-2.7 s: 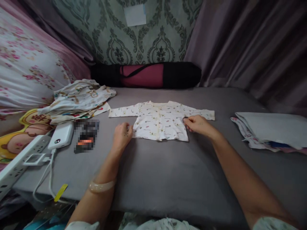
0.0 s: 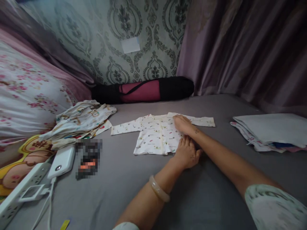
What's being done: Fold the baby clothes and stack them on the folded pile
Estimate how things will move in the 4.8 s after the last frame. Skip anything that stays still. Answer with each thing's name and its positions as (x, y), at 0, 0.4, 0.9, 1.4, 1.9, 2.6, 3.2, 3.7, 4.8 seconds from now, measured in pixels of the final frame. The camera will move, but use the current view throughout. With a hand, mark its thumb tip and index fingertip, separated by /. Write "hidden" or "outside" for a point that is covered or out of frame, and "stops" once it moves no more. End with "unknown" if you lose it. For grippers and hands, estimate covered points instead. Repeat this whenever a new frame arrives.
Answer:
left hand: (200, 150)/(193, 139) (171, 136)/(163, 128) (169, 133)/(162, 129) (135, 131)/(137, 133) (142, 132)/(142, 134) (140, 131)/(138, 130) (139, 127)/(138, 125) (172, 137)/(172, 131) (185, 144)/(170, 130)
right hand: (177, 121)/(174, 121) (164, 118)/(168, 114) (163, 118)/(169, 113) (144, 122)/(148, 116) (143, 122)/(148, 116) (145, 126)/(144, 124) (154, 146)/(151, 140) (176, 130)/(179, 123) (170, 120)/(171, 116)

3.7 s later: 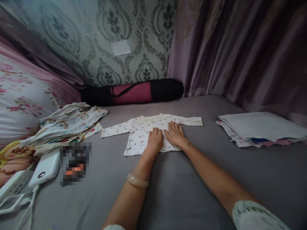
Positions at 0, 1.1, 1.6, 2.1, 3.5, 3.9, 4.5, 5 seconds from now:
left hand: (163, 136)/(162, 131) (175, 143)/(160, 130) (174, 141)/(164, 131) (170, 122)/(173, 119) (173, 124)/(171, 114) (157, 117)/(156, 117) (153, 118)/(152, 120) (149, 122)/(149, 114)
right hand: (166, 129)/(169, 123) (161, 120)/(162, 116) unknown

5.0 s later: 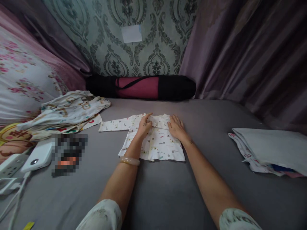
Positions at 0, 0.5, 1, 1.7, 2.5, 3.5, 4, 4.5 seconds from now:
left hand: (150, 123)/(152, 114) (148, 122)/(151, 118) (148, 124)/(149, 121) (157, 126)/(157, 120) (157, 124)/(153, 118) (123, 116)/(120, 116) (107, 125)/(99, 125) (106, 120)/(103, 119)
right hand: (169, 123)/(170, 117) (168, 124)/(172, 117) (168, 124)/(172, 118) (159, 128)/(158, 121) (164, 125)/(167, 118) (153, 126)/(155, 119) (148, 126)/(151, 122) (132, 124)/(133, 122)

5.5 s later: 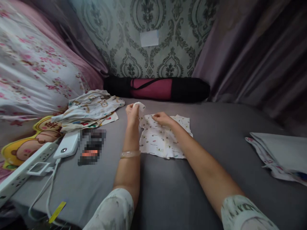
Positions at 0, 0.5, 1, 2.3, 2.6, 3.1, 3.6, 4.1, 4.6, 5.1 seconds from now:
left hand: (139, 105)/(137, 104) (164, 106)/(163, 108) (149, 119)/(151, 113) (164, 123)/(164, 119) (164, 123)/(162, 118) (162, 121)/(155, 118) (158, 121)/(151, 117) (158, 121)/(152, 117) (166, 123)/(161, 117) (166, 131)/(163, 122)
right hand: (151, 117)/(152, 118) (176, 115)/(167, 119) (169, 121)/(168, 119) (166, 126)/(165, 119) (166, 126)/(165, 119) (168, 124)/(172, 119) (172, 124)/(175, 119) (176, 123)/(182, 118) (174, 122)/(177, 117) (172, 132)/(173, 124)

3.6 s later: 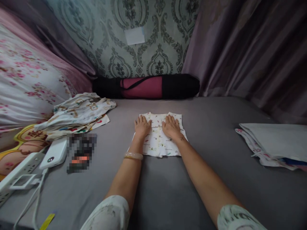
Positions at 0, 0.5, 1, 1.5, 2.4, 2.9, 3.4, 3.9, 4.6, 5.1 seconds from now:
white patterned baby shirt: (159, 134) (160, 135) (160, 135) (160, 134) (159, 136) (159, 136) (160, 136) (160, 126) (160, 122) (160, 122)
left hand: (150, 121)/(143, 117) (149, 120)/(144, 116) (158, 121)/(153, 116) (158, 130)/(154, 121) (141, 158)/(146, 154) (138, 155)/(146, 154) (130, 148)/(140, 145) (139, 125)/(141, 124) (141, 118)/(141, 119) (141, 116)/(138, 117)
right hand: (163, 123)/(167, 117) (168, 120)/(174, 116) (166, 120)/(169, 115) (164, 131)/(165, 122) (179, 159)/(173, 154) (189, 156)/(178, 156) (189, 149)/(177, 146) (185, 129)/(177, 125) (180, 118)/(179, 119) (182, 118)/(183, 119)

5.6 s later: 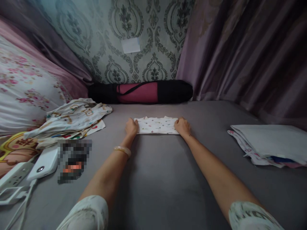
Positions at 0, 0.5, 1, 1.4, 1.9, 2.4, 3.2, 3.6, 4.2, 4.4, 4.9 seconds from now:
left hand: (136, 121)/(134, 121) (155, 123)/(155, 121) (154, 124)/(153, 120) (152, 124)/(149, 119) (147, 123)/(141, 120) (142, 124)/(136, 120) (143, 123)/(138, 120) (147, 124)/(142, 120) (152, 125)/(148, 120) (153, 124)/(148, 119) (154, 122)/(154, 119)
right hand: (178, 121)/(179, 122) (157, 122)/(155, 119) (156, 125)/(154, 120) (158, 125)/(157, 119) (160, 124)/(163, 118) (167, 123)/(172, 118) (168, 122)/(173, 118) (162, 124)/(167, 119) (159, 125)/(162, 120) (159, 124)/(161, 119) (158, 124)/(159, 118)

